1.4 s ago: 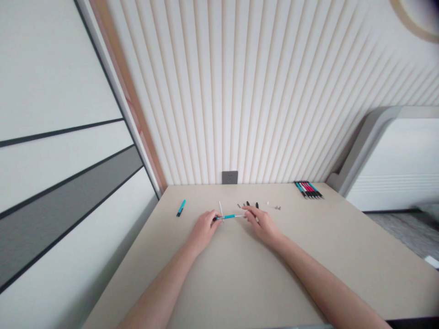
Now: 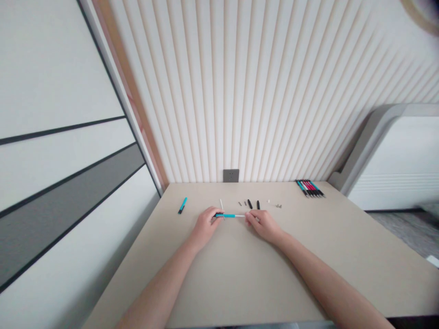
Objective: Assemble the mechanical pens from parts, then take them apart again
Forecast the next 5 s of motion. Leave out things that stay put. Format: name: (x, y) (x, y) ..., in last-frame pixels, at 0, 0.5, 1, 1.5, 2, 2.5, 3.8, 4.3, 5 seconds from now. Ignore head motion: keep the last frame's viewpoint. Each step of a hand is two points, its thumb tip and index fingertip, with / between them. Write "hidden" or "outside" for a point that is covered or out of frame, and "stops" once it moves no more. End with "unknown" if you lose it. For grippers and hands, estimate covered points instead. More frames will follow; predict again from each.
right hand: (247, 214)/(248, 226) (245, 215)/(246, 223) (246, 216)/(246, 223) (246, 217)/(242, 219) (247, 215)/(249, 226) (245, 217)/(244, 220) (250, 215)/(250, 216) (253, 213)/(253, 217) (249, 211)/(245, 210)

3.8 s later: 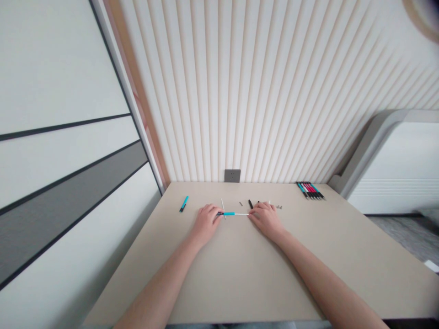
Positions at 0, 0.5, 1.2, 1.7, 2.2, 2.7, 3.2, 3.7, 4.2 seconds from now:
right hand: (250, 215)/(250, 216) (254, 213)/(253, 217) (250, 211)/(246, 209) (251, 211)/(246, 210) (250, 211)/(246, 210) (247, 215)/(244, 213) (246, 215)/(242, 212) (248, 212)/(243, 209) (251, 209)/(247, 210)

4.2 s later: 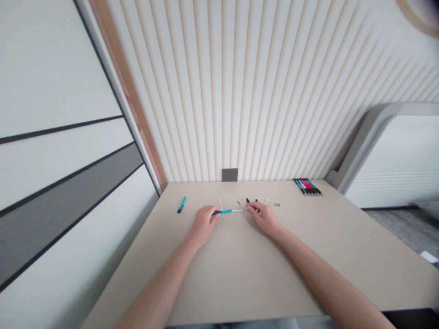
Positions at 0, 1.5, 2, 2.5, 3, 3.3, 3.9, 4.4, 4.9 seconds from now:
black pen grip: hidden (248, 202) (247, 201) (246, 205) (244, 206) (239, 211) stops
right hand: (249, 208)/(246, 208) (252, 206)/(248, 202) (254, 204)/(248, 200) (252, 206)/(246, 205) (251, 208)/(244, 206) (246, 212)/(240, 211) (245, 213)/(239, 211) (244, 215)/(241, 216) (245, 213)/(242, 218)

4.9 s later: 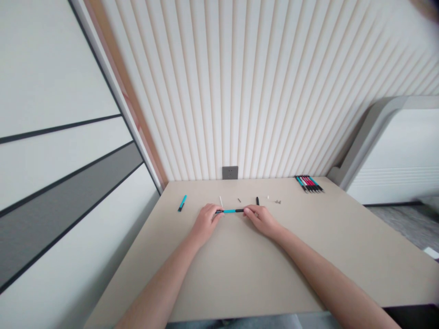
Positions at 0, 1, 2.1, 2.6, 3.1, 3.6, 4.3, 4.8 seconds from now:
silver cone pen tip: (276, 201) (276, 201) (276, 201) (277, 201) (263, 203) (245, 206) (244, 209) hidden
right hand: (245, 211)/(243, 216) (244, 212)/(243, 218) (247, 208)/(246, 215) (276, 201)/(276, 199) (264, 197)/(263, 199) (247, 207)/(245, 207) stops

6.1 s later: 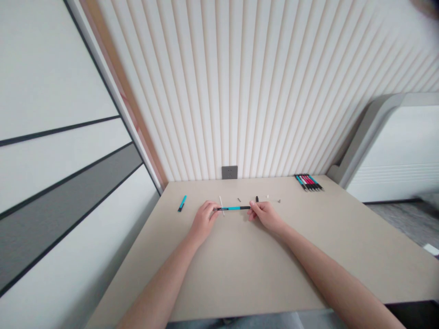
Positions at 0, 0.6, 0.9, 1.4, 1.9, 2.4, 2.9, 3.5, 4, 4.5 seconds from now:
black pen grip: (245, 207) (244, 207) (243, 208) (242, 205) (241, 206) (241, 206) (243, 206) (242, 208) (233, 218) (235, 231)
left hand: (219, 211)/(222, 210) (219, 209)/(221, 209) (218, 209)/(221, 209) (217, 208)/(219, 207) (216, 208)/(219, 206) (216, 208)/(218, 206) (217, 209)/(220, 207) (217, 208)/(219, 207) (217, 205)/(211, 196) (233, 216)/(228, 199)
right hand: (250, 201)/(248, 215) (251, 202)/(248, 220) (249, 205)/(247, 221) (249, 203)/(249, 213) (248, 206)/(245, 210) (248, 207)/(246, 210) (249, 204)/(249, 213) (247, 209)/(250, 220) (238, 224)/(244, 235) (237, 219)/(235, 223)

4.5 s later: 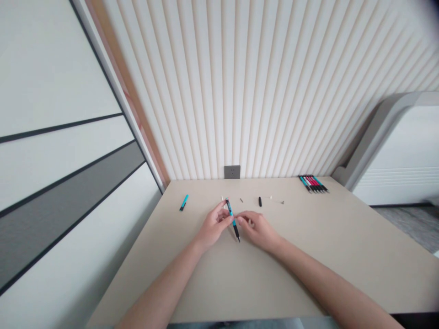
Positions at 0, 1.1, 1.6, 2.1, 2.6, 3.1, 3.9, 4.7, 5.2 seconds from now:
turquoise pen barrel: (232, 216) (237, 221) (243, 213) (245, 210) (243, 210) (250, 197) (295, 189) (292, 184) (292, 184)
black pen grip: (237, 232) (237, 242) (242, 231) (244, 228) (243, 228) (251, 215) (299, 194) (298, 191) (299, 191)
silver cone pen tip: (239, 240) (238, 249) (242, 239) (244, 235) (243, 235) (252, 221) hidden hidden hidden
left hand: (235, 217)/(230, 199) (239, 221)/(240, 215) (232, 218)/(236, 214) (228, 218)/(233, 216) (228, 218)/(233, 216) (228, 218)/(233, 218) (228, 220)/(232, 222) stops
right hand: (239, 220)/(236, 224) (236, 239)/(236, 202) (239, 224)/(242, 197) (241, 219)/(246, 194) (240, 220)/(244, 195) (248, 204)/(246, 190) (300, 195)/(298, 189) (301, 195)/(299, 189) (303, 194)/(301, 191)

